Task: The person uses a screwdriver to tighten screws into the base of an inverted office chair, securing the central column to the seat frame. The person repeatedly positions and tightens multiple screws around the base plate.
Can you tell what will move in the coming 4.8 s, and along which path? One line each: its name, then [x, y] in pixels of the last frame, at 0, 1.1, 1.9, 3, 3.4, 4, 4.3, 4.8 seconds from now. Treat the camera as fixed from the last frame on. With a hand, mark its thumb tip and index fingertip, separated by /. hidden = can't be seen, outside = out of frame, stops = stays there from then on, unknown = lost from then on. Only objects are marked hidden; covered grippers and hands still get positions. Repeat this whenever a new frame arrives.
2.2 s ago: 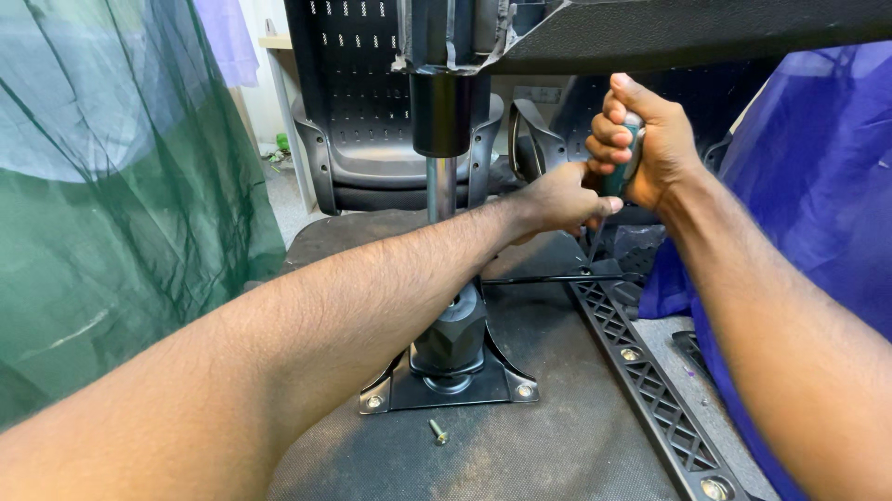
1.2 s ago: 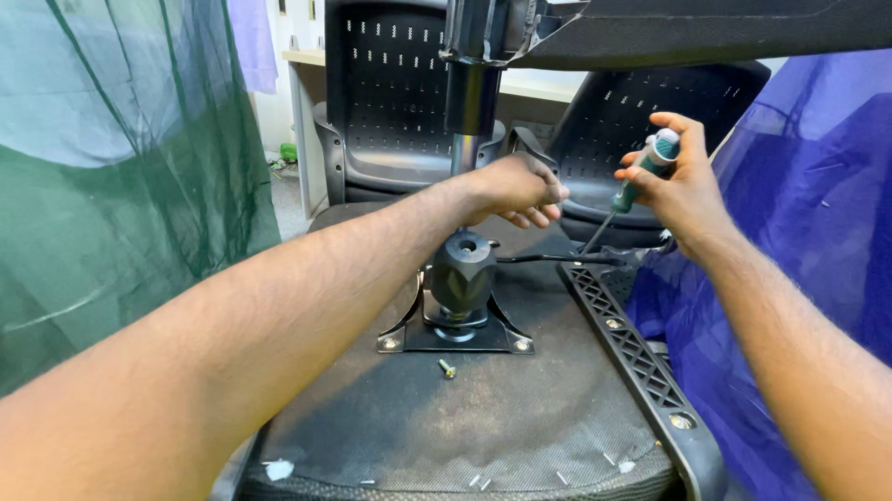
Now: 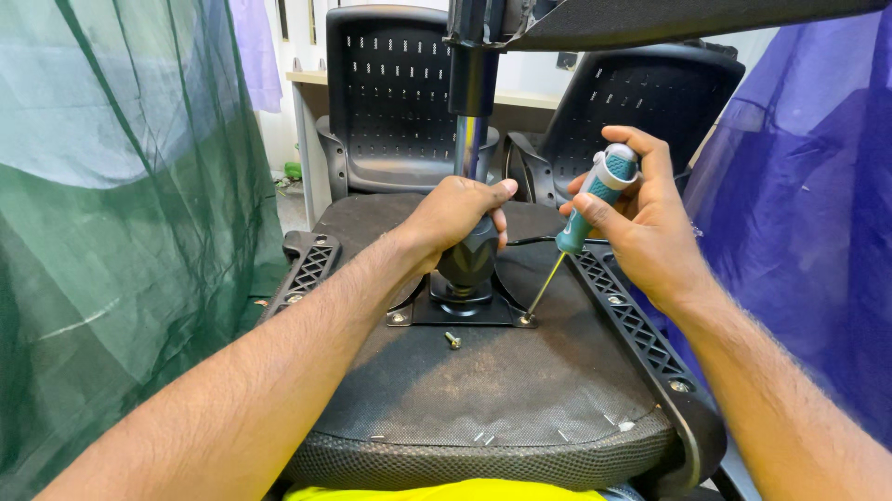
teal and grey screwdriver: [580, 227] [552, 225] [552, 222] [549, 223] [561, 227] [556, 219] stops
left hand: [514, 185]/[502, 228] [556, 227]/[562, 202] [558, 230]/[543, 170] [563, 248]/[528, 197] [550, 237]/[543, 192] [559, 240]/[538, 183] [558, 244]/[541, 179] [550, 241]/[542, 167]
right hand: [581, 199]/[605, 137] [564, 192]/[557, 131] [546, 183]/[570, 131] [567, 205]/[559, 140] [547, 202]/[592, 142] [566, 193]/[575, 138] [546, 197]/[586, 139] [563, 198]/[563, 136]

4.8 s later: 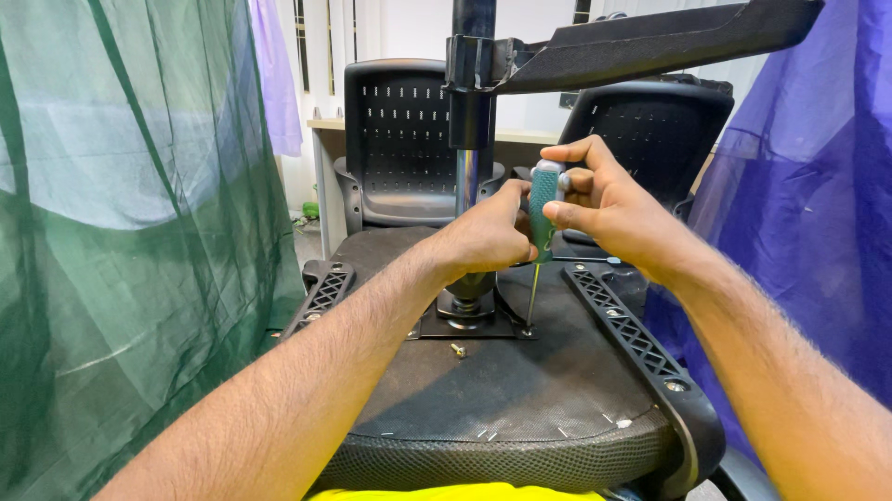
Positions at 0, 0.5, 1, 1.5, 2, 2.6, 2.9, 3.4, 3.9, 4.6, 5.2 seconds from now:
teal and grey screwdriver: [541, 234] [541, 230] [543, 234] [538, 234] [542, 234] [555, 244] [590, 228] [604, 240] [583, 242] [573, 281] [553, 305]
left hand: [540, 252]/[532, 187] [547, 251]/[528, 191] [558, 258]/[530, 201] [544, 252]/[536, 197] [546, 252]/[532, 190] [539, 266]/[535, 244] [547, 306]/[543, 282] [526, 302]/[540, 319] [514, 308]/[512, 322] [422, 270]/[424, 275] [402, 313]/[376, 240]
right hand: [548, 212]/[546, 158] [533, 203]/[549, 156] [531, 216]/[551, 160] [543, 218]/[544, 157] [538, 212]/[551, 157] [544, 215]/[573, 161] [608, 182]/[650, 137] [648, 198]/[669, 174] [622, 204]/[627, 190] [556, 256]/[564, 215] [535, 306]/[537, 261]

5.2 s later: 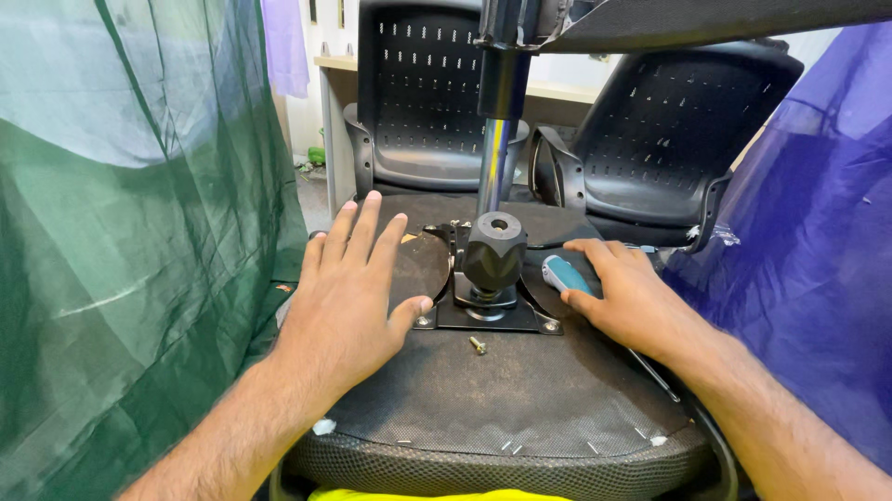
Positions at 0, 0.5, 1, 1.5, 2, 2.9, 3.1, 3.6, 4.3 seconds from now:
teal and grey screwdriver: [585, 299] [569, 315] [575, 322] [583, 256] [453, 216] [445, 218] [439, 215] stops
left hand: [420, 302]/[395, 217] [436, 321]/[420, 229] [489, 394]/[485, 360] [416, 357]/[408, 347] [412, 319]/[402, 294] [434, 290]/[433, 289] [436, 286]/[427, 273] [453, 222]/[424, 206] [444, 222]/[448, 211]
right hand: [565, 299]/[571, 248] [573, 331]/[574, 249] [559, 318]/[569, 271] [604, 240]/[634, 143] [455, 201]/[464, 95] [448, 200]/[452, 111] [446, 180]/[433, 111] [420, 186]/[436, 115] [414, 181]/[443, 117]

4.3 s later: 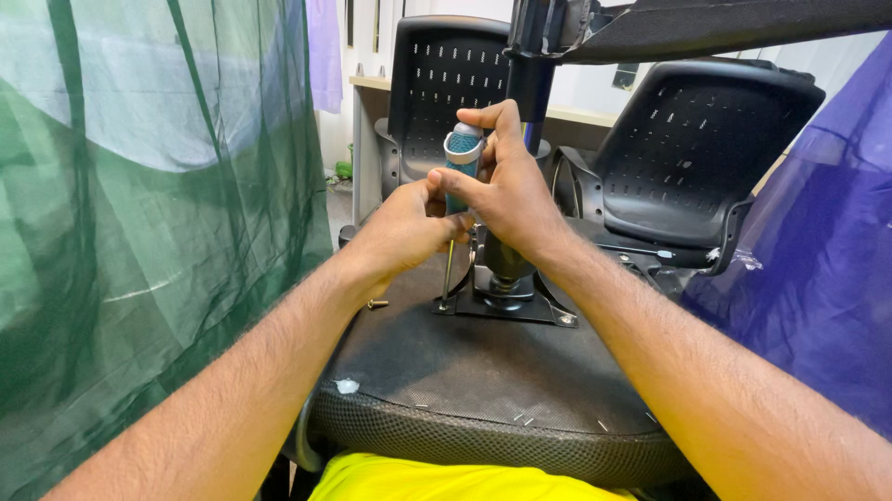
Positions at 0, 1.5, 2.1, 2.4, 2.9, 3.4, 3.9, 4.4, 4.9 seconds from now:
teal and grey screwdriver: [456, 206] [459, 206] [461, 208] [462, 207] [456, 208] [482, 167] [727, 202] [704, 230] [695, 225]
left hand: [463, 216]/[467, 208] [483, 223]/[450, 214] [479, 222]/[466, 222] [481, 221]/[464, 222] [400, 207]/[404, 218] [348, 250]/[346, 249] [589, 273]/[585, 260] [672, 295]/[665, 287] [667, 286]/[661, 282]
right hand: [439, 176]/[468, 122] [454, 176]/[468, 123] [453, 175]/[474, 128] [454, 176]/[473, 124] [457, 171]/[466, 108] [504, 123]/[523, 65] [749, 137]/[801, 99] [707, 178]/[755, 139] [694, 175]/[741, 133]

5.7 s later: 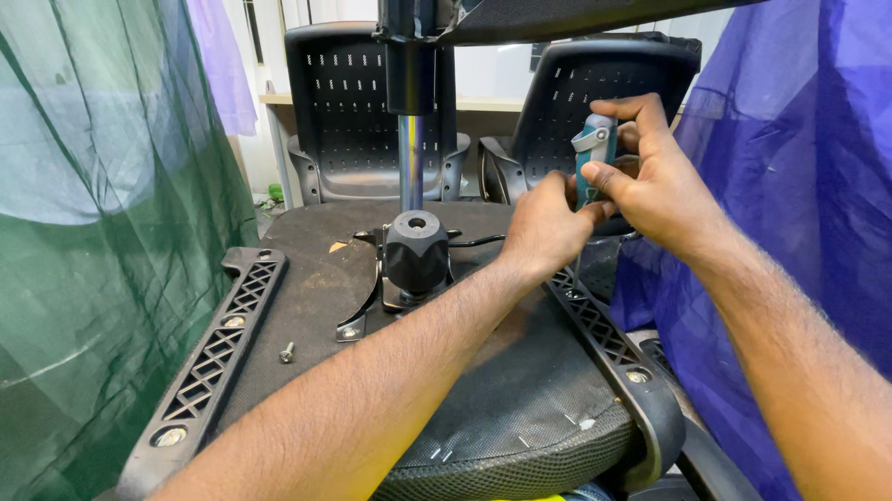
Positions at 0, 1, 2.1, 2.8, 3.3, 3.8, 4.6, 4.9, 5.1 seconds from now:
teal and grey screwdriver: [587, 192] [612, 195] [596, 197] [632, 225] [656, 236] [659, 240] [715, 262] [699, 262] [694, 262]
left hand: [613, 206]/[576, 195] [615, 219]/[610, 218] [602, 224]/[601, 216] [626, 241]/[618, 230] outside/[692, 428] [658, 474]/[706, 463] [604, 403]/[599, 387] [623, 357]/[622, 341] [664, 348]/[654, 332]
right hand: [589, 169]/[601, 109] [611, 61]/[636, 126] [598, 95]/[594, 132] [646, 159]/[653, 131] [670, 159]/[679, 130] [674, 156]/[682, 133] [753, 160]/[755, 149] [726, 155]/[731, 141] [719, 152]/[725, 134]

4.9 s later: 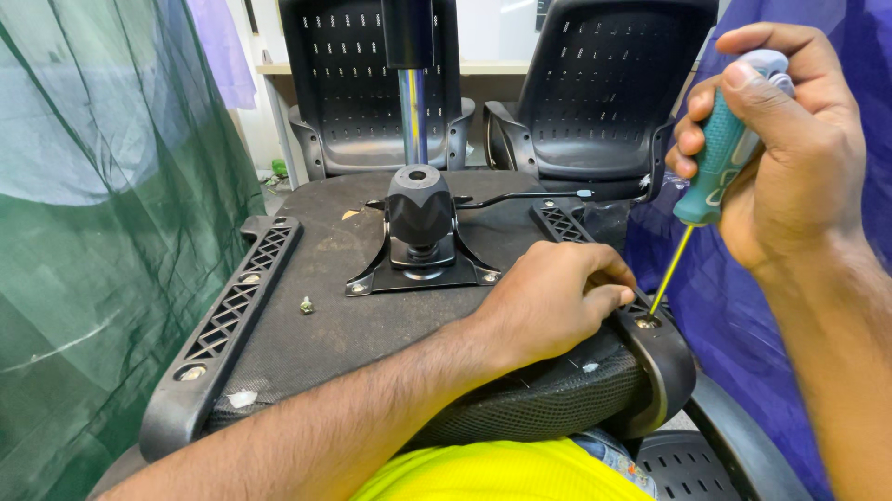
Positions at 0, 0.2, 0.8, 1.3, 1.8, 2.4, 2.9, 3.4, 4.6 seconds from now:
teal and grey screwdriver: [704, 195] [699, 197] [689, 199] [706, 216] [703, 194] [702, 197] [700, 199] [702, 199] [707, 190]
left hand: [627, 298]/[626, 285] [669, 288]/[659, 276] [709, 244]/[677, 221] [717, 218]/[712, 230] [726, 222]/[701, 210] [705, 215]/[699, 209] [708, 223]/[697, 203] [702, 214]/[702, 199] [727, 194]/[691, 100]
right hand: [733, 76]/[738, 62] [725, 73]/[732, 55] [723, 140]/[705, 65] [695, 169]/[748, 99] [729, 164]/[728, 86] [724, 155]/[742, 77] [695, 161]/[737, 74] [734, 160]/[740, 71] [697, 159]/[722, 91]

